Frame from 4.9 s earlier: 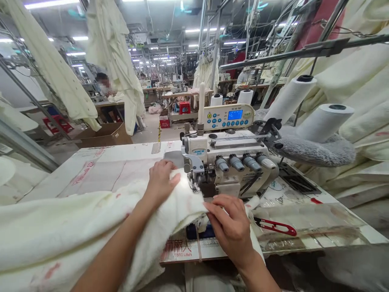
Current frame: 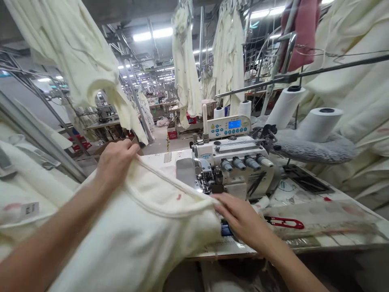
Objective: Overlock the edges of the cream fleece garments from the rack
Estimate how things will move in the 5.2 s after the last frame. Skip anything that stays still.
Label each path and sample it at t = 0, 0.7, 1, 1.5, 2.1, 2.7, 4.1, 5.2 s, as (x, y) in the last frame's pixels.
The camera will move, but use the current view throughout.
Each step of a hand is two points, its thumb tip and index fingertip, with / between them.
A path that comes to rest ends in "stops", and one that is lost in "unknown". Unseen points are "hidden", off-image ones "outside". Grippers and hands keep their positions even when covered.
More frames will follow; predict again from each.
cream fleece garment: (134, 227) (135, 229) (134, 232) (128, 238) (131, 228) (136, 230) (102, 237) (35, 134)
left hand: (136, 161)/(143, 161) (202, 193)/(203, 197) (201, 192)/(203, 197) (200, 192)/(200, 195) (199, 196)/(201, 191) (209, 241)/(218, 234) (171, 172)/(167, 166) unknown
right hand: (217, 207)/(209, 206) (217, 190)/(216, 196) (218, 189)/(216, 192) (214, 209)/(216, 230) (215, 214)/(214, 215) (222, 244)/(212, 248) (210, 225)/(203, 221) unknown

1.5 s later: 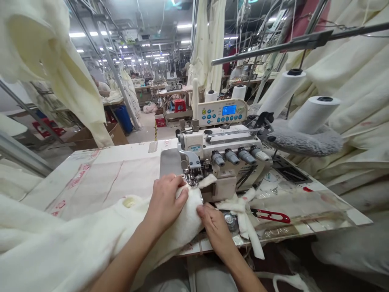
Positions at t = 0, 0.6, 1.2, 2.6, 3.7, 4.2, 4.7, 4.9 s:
cream fleece garment: (97, 243) (108, 229) (114, 250) (66, 244) (74, 59) stops
cream fleece garment: hidden hidden hidden hidden hidden outside outside (18, 290)
left hand: (185, 187)/(185, 189) (184, 192)/(187, 186) (194, 243)/(204, 237) (153, 163)/(150, 156) unknown
right hand: (200, 205)/(201, 225) (202, 212)/(200, 210) (208, 247)/(196, 251) (195, 225)/(188, 220) unknown

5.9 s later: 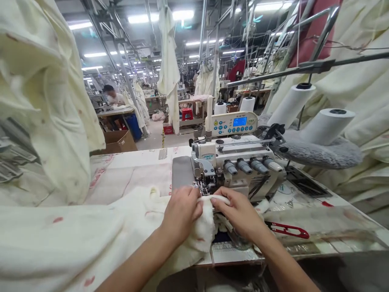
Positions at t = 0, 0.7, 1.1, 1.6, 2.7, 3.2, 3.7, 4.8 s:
cream fleece garment: (97, 239) (129, 232) (115, 234) (133, 227) (121, 243) (115, 236) (82, 242) outside
left hand: (200, 201)/(200, 202) (198, 193)/(199, 197) (198, 193)/(197, 197) (204, 221)/(208, 209) (197, 233)/(209, 215) (182, 204)/(197, 188) (164, 200)/(172, 180) unknown
right hand: (214, 198)/(215, 205) (220, 195)/(220, 192) (211, 216)/(211, 233) (215, 229)/(213, 232) (231, 234)/(223, 233) (219, 201)/(214, 199) (209, 230)/(202, 228) unknown

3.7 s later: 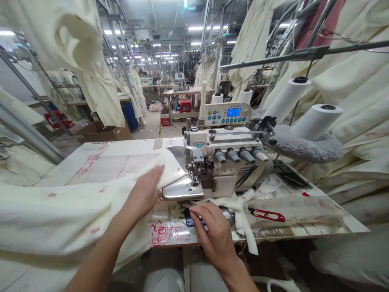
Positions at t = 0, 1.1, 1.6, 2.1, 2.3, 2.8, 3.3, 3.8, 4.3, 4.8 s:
cream fleece garment: (73, 219) outside stops
cream fleece garment: hidden hidden outside outside outside outside (95, 225) (90, 216) (109, 211) (105, 212)

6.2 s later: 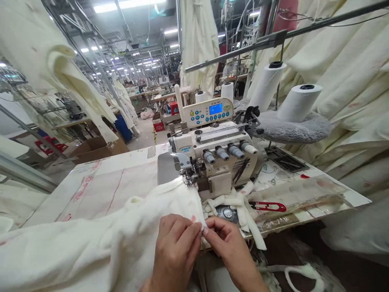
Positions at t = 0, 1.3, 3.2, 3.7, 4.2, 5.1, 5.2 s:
cream fleece garment: (103, 243) (81, 250) hidden hidden hidden hidden hidden
cream fleece garment: hidden hidden hidden outside hidden (71, 246) (80, 244)
left hand: (194, 231)/(202, 228) (171, 191)/(182, 177) unknown
right hand: (200, 227)/(201, 234) (202, 192)/(199, 190) unknown

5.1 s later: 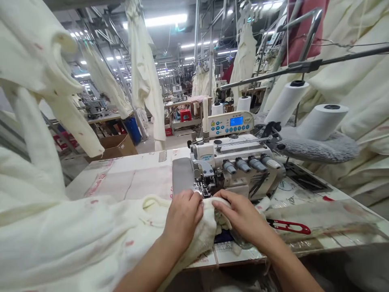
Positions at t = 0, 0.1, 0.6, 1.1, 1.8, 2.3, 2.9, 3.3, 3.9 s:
cream fleece garment: (97, 239) (105, 239) (119, 223) (114, 230) (122, 229) (130, 223) (127, 243) (123, 243) (121, 242)
left hand: (200, 202)/(201, 208) (198, 198)/(199, 204) (197, 195)/(199, 200) (197, 193)/(198, 197) (199, 194)/(197, 199) (198, 190)/(195, 195) (209, 246)/(219, 247) (213, 247)/(221, 243) (213, 250)/(220, 233)
right hand: (215, 202)/(214, 208) (215, 197)/(216, 205) (217, 194)/(212, 196) (217, 191)/(214, 191) (210, 216)/(210, 227) (216, 209)/(224, 224) (222, 249)/(225, 261) (221, 250)/(222, 265) (237, 246)/(227, 245)

